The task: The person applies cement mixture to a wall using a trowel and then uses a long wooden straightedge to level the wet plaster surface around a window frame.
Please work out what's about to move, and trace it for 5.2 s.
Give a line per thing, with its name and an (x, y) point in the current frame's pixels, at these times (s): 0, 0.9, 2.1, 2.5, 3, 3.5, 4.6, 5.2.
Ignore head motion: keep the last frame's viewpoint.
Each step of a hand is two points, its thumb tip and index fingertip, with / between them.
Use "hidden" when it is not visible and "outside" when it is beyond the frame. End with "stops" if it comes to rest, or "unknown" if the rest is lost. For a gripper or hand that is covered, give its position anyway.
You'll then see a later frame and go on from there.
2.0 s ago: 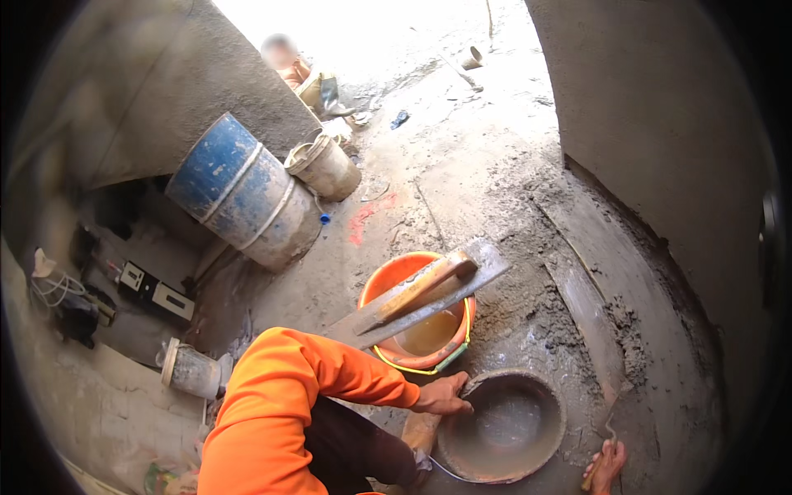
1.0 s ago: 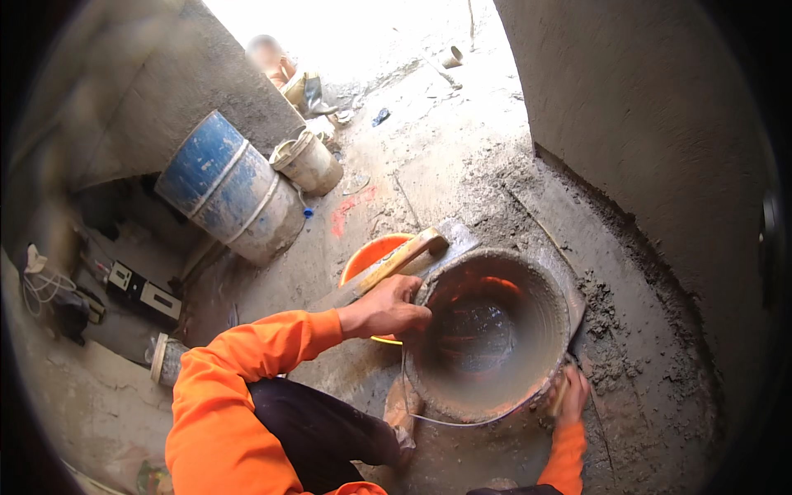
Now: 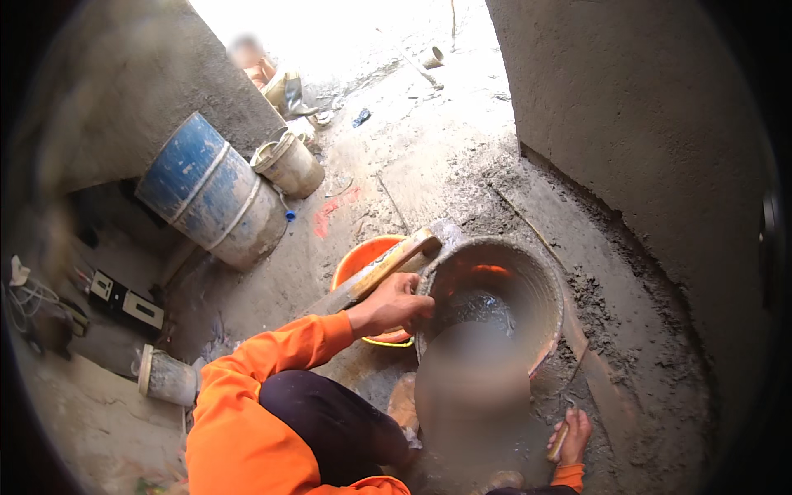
mortar-coated orange bucket: (488, 312) (504, 310) (500, 327) (497, 335) (491, 317) (484, 283) (490, 216) (502, 225)
pointed trowel with wooden handle: (568, 394) (603, 434) outside (589, 474) (551, 404) (546, 420) (537, 494) (568, 494)
left hand: (431, 305)/(426, 302) (453, 293)/(453, 290) (452, 309)/(456, 307) (453, 318)/(457, 316) (442, 305)/(439, 304) (434, 283)/(434, 279) (429, 216)/(430, 213) (442, 222)/(441, 220)
right hand: (575, 415)/(572, 419) (594, 456)/(589, 463) outside outside (549, 439)/(552, 433) (541, 445)/(542, 441) outside outside

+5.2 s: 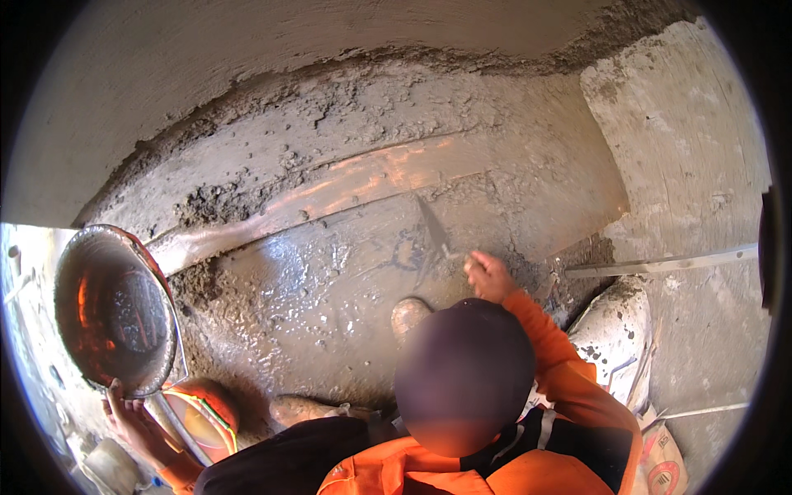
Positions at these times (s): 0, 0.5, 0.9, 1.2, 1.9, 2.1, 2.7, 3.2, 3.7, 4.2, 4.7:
mortar-coated orange bucket: (115, 311) (125, 297) (130, 299) (130, 309) (88, 328) (77, 373) (80, 406) (94, 411) (89, 417) (83, 394) (89, 400)
pointed trowel with wooden handle: (442, 244) (444, 247) (479, 241) (532, 214) (351, 271) (222, 339) (203, 295) (249, 216) (130, 261) (320, 217) (296, 229)
left hand: (110, 386)/(112, 381) (113, 371)/(112, 370) (115, 372)/(115, 368) (118, 379)/(116, 376) (95, 405)/(95, 401) (99, 441)/(100, 434) (113, 471)/(113, 463) (129, 483)/(128, 481) outside/(120, 492) (117, 484)/(115, 475) (116, 477)/(114, 474)
right hand: (469, 268)/(468, 256) (477, 267)/(473, 260) (499, 262)/(498, 254) (544, 234)/(540, 235) (377, 268)/(368, 260) (256, 327)/(244, 315) (221, 286)/(223, 273) (263, 225)/(268, 214) (141, 272)/(147, 271) (334, 228)/(337, 225) (319, 243)/(325, 234)

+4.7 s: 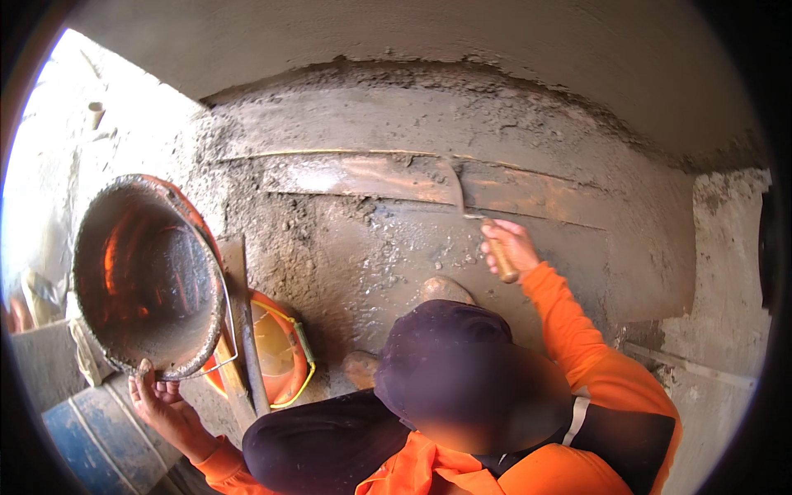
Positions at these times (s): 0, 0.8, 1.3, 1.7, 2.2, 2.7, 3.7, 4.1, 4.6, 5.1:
mortar-coated orange bucket: (151, 276) (170, 272) (172, 262) (161, 282) (153, 365) (153, 362) (154, 365) (164, 388) (169, 395) (166, 401)
pointed trowel with wooden handle: (463, 208) (427, 202) (505, 222) (596, 219) (196, 182) (302, 138) (241, 194) (209, 178) (231, 175) (224, 168)
left hand: (139, 370)/(134, 364) (152, 358)/(151, 353) (152, 346)/(150, 336) (143, 368)/(142, 359) (162, 456)/(157, 451) (167, 440)/(161, 436) (175, 446)/(169, 440) (179, 467)/(175, 461) (184, 464)/(182, 464) (184, 471)/(181, 471)
right hand: (484, 229)/(482, 223) (448, 221)/(445, 215) (536, 251)/(539, 235) (601, 243)/(606, 234) (210, 191)/(215, 194) (321, 152)/(324, 150) (254, 214)/(260, 214) (213, 187)/(217, 192) (230, 192)/(236, 195) (219, 181)/(227, 175)

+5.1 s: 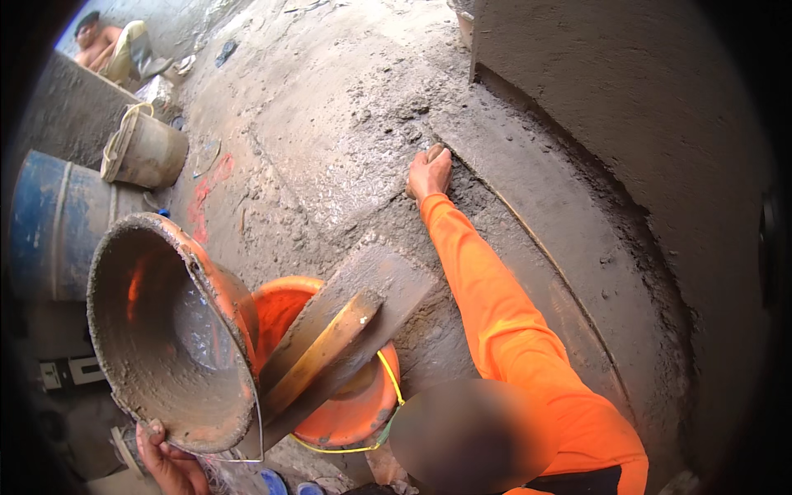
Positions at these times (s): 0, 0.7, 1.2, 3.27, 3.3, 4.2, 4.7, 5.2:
mortar-coated orange bucket: (173, 332) (183, 325) (186, 328) (256, 160) (255, 158) (304, 154) (258, 93) (602, 294)
pointed trowel with wooden handle: (437, 147) (425, 127) (420, 132) (413, 119) (408, 118) (351, 163) (556, 213) (626, 374)
left hand: (147, 427)/(141, 420) (153, 423)/(152, 412) (153, 424)/(151, 410) (265, 125)/(258, 123) (270, 121)/(264, 120) (302, 138)/(282, 140) (176, 109)/(181, 116) (603, 187)/(576, 202)
right hand: (422, 154)/(432, 155) (415, 140)/(423, 141) (408, 147)/(408, 153) (411, 141)/(412, 145) (411, 139)/(409, 144) (382, 212)/(382, 196) (547, 241)/(546, 241) (611, 412)/(617, 397)

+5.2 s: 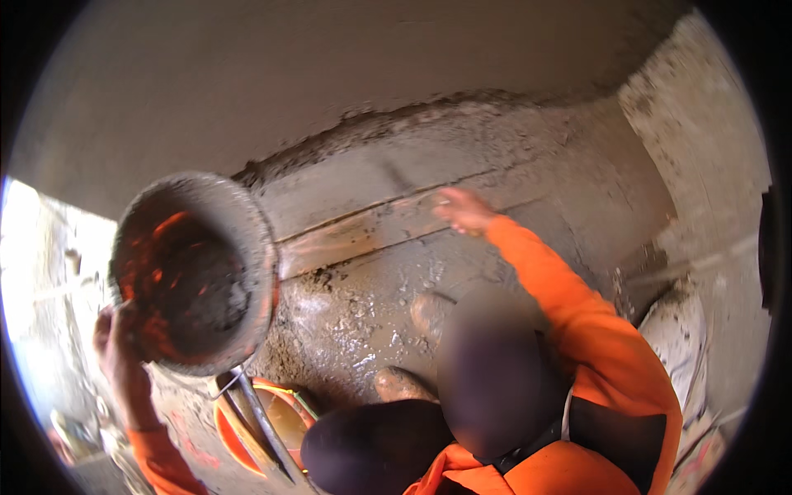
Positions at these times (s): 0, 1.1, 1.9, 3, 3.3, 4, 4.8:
mortar-coated orange bucket: (194, 273) (416, 188) (533, 144) (542, 142) (540, 136) (542, 138) (536, 142)
pointed trowel with wooden handle: (408, 188) (495, 163) (658, 208) (640, 141) (607, 135) (605, 118) (582, 149)
left hand: (118, 307)/(123, 313) (371, 178)/(354, 188) (528, 113)/(511, 113) (542, 108)/(536, 112) (536, 109)/(531, 105) (544, 110)/(539, 110) (546, 110)/(537, 114)
right hand: (440, 210)/(440, 197) (516, 179)/(511, 181) (653, 226)/(656, 226) (643, 162)/(644, 159) (626, 161)/(625, 157) (615, 137)/(613, 133) (590, 173)/(587, 163)

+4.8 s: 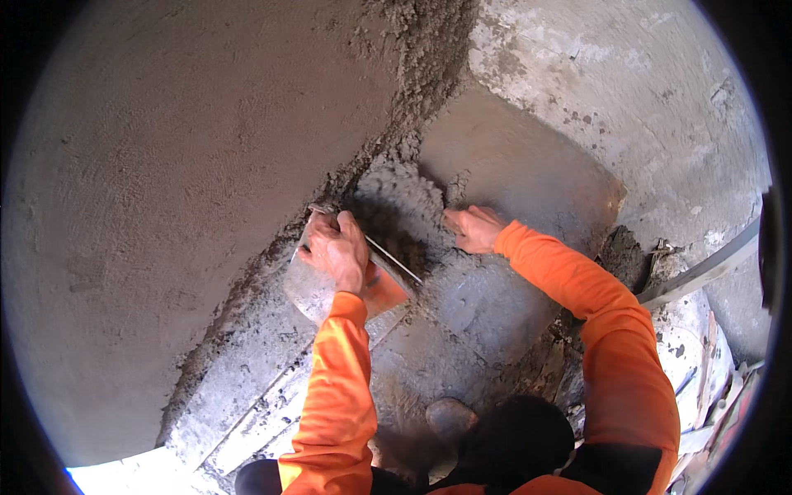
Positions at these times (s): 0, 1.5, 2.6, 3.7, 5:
mortar-coated orange bucket: (349, 270) (338, 277) (355, 285) (282, 334) (260, 348)
pointed trowel with wooden handle: (433, 208) (409, 190) (532, 240) (452, 273) (361, 389)
left hand: (343, 213)/(337, 224) (343, 216)/(327, 215) (383, 248)/(361, 242) (231, 361)/(240, 350) (217, 372)/(218, 365)
right hand: (459, 237)/(450, 222) (443, 203)/(429, 195) (518, 283)/(520, 282) (486, 303)/(483, 291) (382, 389)/(388, 388)

